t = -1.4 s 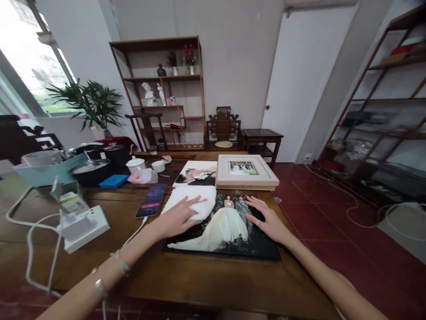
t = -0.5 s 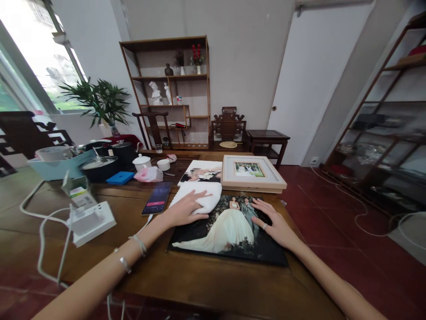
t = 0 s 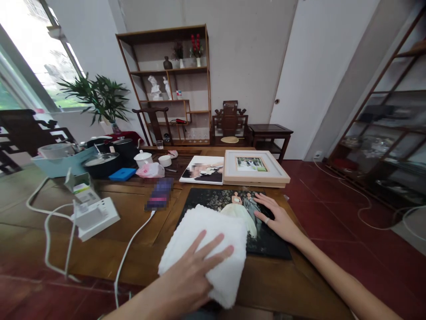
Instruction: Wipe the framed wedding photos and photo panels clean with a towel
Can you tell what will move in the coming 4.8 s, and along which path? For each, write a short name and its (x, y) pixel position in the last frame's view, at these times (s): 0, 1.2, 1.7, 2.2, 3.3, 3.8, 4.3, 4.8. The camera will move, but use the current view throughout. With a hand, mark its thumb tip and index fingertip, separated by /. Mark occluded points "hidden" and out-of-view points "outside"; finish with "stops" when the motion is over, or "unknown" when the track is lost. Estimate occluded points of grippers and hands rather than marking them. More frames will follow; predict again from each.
white folded towel: (206, 251) (204, 203) (209, 237) (211, 196) (235, 241) (240, 203) (197, 218) (190, 209)
left hand: (214, 286)/(216, 284) (216, 223)/(218, 224) (219, 271)/(226, 265) (229, 212)/(230, 211) (258, 269)/(253, 266) (260, 223)/(260, 219) (214, 240)/(218, 241) (206, 226)/(208, 225)
right hand: (255, 212)/(252, 200) (256, 213)/(251, 199) (256, 214)/(251, 199) (256, 214)/(251, 199) (260, 210)/(251, 199) (266, 200)/(259, 190) (260, 208)/(255, 195) (257, 213)/(254, 200)

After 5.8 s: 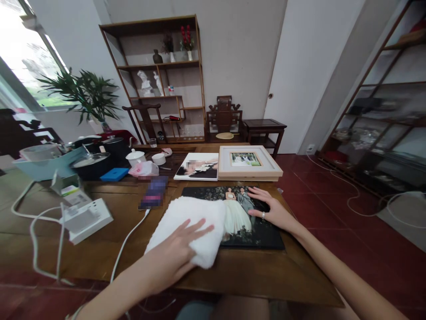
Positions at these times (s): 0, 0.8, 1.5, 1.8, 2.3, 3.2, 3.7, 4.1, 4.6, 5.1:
white folded towel: (188, 230) (191, 216) (196, 195) (204, 246) (209, 196) (220, 198) (226, 209) (246, 217) (227, 208) (233, 248)
left hand: (196, 256)/(202, 261) (203, 239)/(204, 244) (213, 211)/(214, 211) (221, 277)/(222, 273) (229, 211)/(230, 210) (237, 216)/(236, 215) (246, 229)/(245, 227) (267, 243)/(267, 236) (245, 229)/(244, 226) (258, 274)/(254, 266)

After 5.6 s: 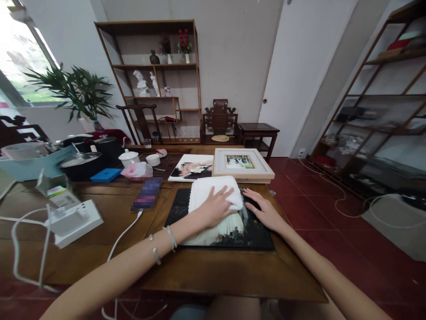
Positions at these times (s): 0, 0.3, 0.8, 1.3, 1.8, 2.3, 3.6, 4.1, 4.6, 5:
white folded towel: (215, 196) (221, 236) (215, 199) (216, 250) (205, 199) (199, 218) (193, 201) (189, 211) (181, 209) (180, 218)
left hand: (237, 214)/(233, 211) (245, 264)/(241, 257) (236, 215)/(233, 215) (237, 281)/(232, 280) (224, 219)/(224, 220) (217, 243)/(219, 244) (207, 220)/(207, 223) (200, 231)/(200, 238) (193, 227)/(191, 232) (191, 238)/(188, 246)

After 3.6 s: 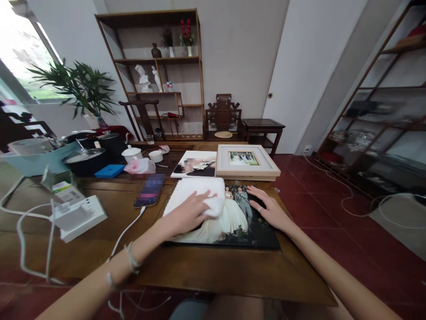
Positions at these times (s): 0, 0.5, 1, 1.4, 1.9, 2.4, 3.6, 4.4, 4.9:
white folded towel: (196, 197) (192, 208) (183, 206) (182, 215) (187, 200) (188, 212) (191, 189) (202, 191) (216, 236)
left hand: (210, 217)/(210, 220) (203, 229)/(204, 235) (196, 224)/(194, 229) (194, 236)/(191, 243) (189, 221)/(193, 223) (193, 233)/(200, 232) (199, 205)/(205, 206) (215, 207)/(222, 206) (227, 267)/(231, 263)

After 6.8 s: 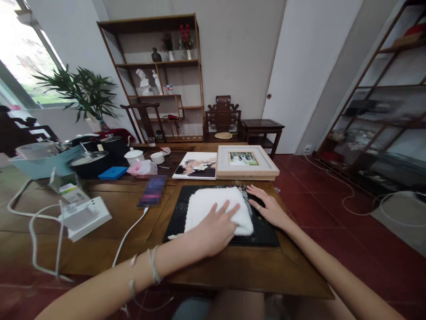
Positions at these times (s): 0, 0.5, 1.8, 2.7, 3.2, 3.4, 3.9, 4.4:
white folded towel: (218, 212) (223, 221) (211, 201) (207, 206) (204, 225) (203, 245) (195, 191) (196, 239)
left hand: (233, 235)/(236, 231) (240, 246)/(241, 241) (225, 221)/(231, 220) (221, 224)/(225, 224) (215, 252)/(218, 249) (214, 282)/(219, 272) (208, 206)/(211, 208) (205, 271)/(211, 268)

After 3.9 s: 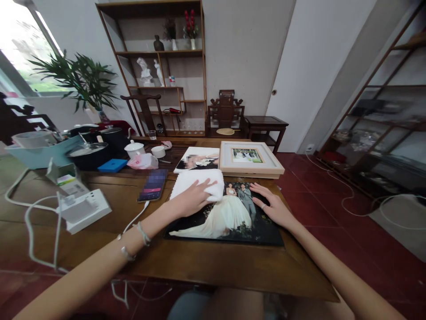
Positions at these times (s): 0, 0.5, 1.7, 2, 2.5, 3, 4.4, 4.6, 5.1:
white folded towel: (198, 187) (198, 236) (190, 191) (186, 198) (186, 204) (203, 208) (209, 202) (211, 191) (223, 219)
left hand: (210, 202)/(213, 204) (207, 268)/(214, 265) (196, 206)/(198, 209) (192, 215)/(193, 220) (190, 222)/(191, 226) (216, 232)/(221, 231) (223, 223)/(228, 222) (227, 209)/(232, 207) (239, 245)/(239, 240)

